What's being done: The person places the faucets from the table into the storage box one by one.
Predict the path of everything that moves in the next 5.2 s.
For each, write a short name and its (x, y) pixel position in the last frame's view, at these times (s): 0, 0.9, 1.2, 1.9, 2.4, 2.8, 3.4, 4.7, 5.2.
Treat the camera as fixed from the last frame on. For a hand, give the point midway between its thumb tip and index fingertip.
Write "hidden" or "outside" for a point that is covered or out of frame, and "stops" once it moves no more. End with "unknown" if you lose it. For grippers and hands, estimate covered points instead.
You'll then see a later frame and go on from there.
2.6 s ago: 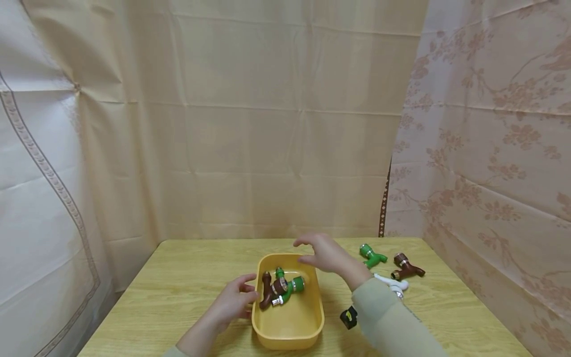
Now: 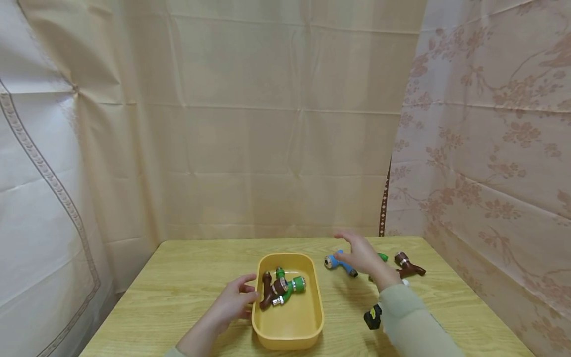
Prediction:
right hand: (334, 244) (338, 254) (339, 257) (339, 261) (339, 264) (340, 268) (340, 269) (343, 274) (345, 275)

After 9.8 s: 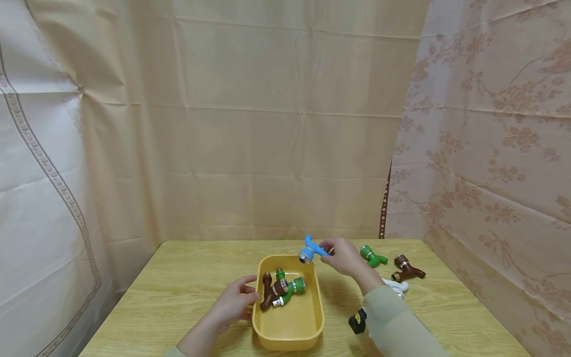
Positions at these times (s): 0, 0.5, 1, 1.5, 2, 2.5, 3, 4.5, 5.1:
blue faucet: (311, 249) (306, 250) (301, 250) (297, 252) (292, 256) (286, 261) (285, 262) (279, 275) (279, 275)
right hand: (320, 253) (315, 253) (311, 253) (306, 256) (301, 259) (296, 264) (294, 265) (299, 253) (309, 248)

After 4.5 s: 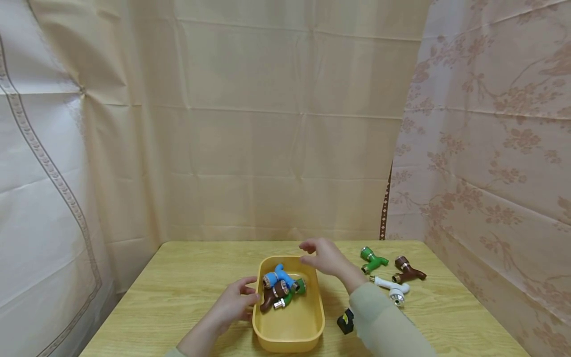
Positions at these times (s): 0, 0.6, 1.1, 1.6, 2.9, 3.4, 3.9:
right hand: (299, 254) (310, 249) (317, 246) (324, 246) (345, 250) (353, 252) (362, 257)

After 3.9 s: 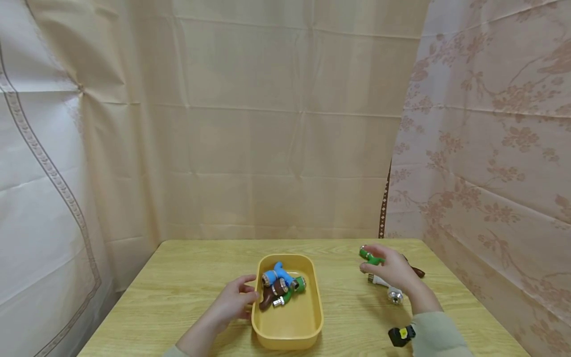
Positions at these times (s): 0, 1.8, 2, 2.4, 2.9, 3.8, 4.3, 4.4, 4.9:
right hand: (361, 255) (385, 270) (386, 270) (388, 273) (388, 277) (385, 283) (381, 288) stops

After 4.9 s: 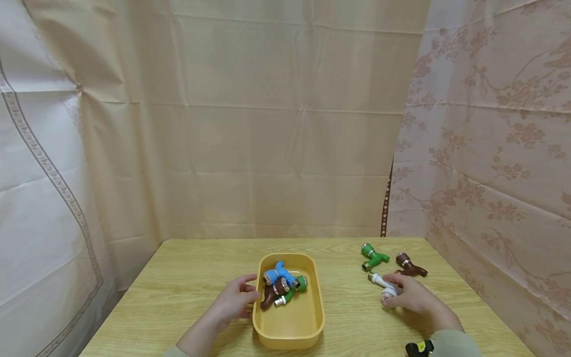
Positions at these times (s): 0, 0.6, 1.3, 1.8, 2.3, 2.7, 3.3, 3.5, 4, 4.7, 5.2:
white faucet: (387, 287) (387, 287) (386, 282) (386, 278) (386, 275) (386, 273) (383, 272) (381, 271) (379, 268) (369, 265) (364, 264)
right hand: (382, 290) (382, 290) (382, 287) (382, 282) (382, 278) (382, 277) (378, 276) (377, 275) (374, 271) (366, 268) (359, 267)

